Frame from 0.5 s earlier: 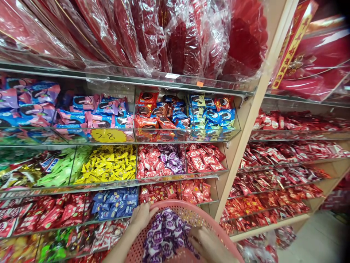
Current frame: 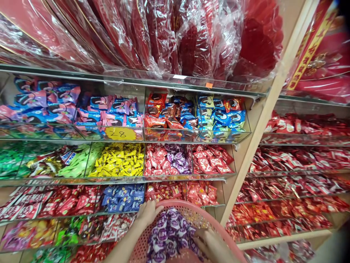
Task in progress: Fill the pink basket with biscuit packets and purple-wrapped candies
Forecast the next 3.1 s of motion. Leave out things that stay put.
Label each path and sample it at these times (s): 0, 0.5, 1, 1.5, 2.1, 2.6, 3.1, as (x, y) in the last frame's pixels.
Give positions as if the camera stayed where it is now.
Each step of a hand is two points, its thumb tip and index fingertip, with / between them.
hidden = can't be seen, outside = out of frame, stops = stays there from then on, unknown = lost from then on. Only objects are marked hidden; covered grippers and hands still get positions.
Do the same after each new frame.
pink perforated plastic basket: (185, 243) (183, 241) (181, 247) (181, 245) outside outside outside
left hand: (162, 205)/(157, 206) (163, 205)/(157, 206) (163, 206)/(157, 206) (162, 205)/(156, 206) (165, 207)/(157, 207) (165, 209)/(158, 209) (169, 209)/(161, 210)
right hand: (196, 236)/(199, 248) (193, 223)/(196, 232) (157, 154)/(167, 157) (158, 150)/(164, 153) (182, 223)/(187, 222) (210, 249)/(215, 247) outside

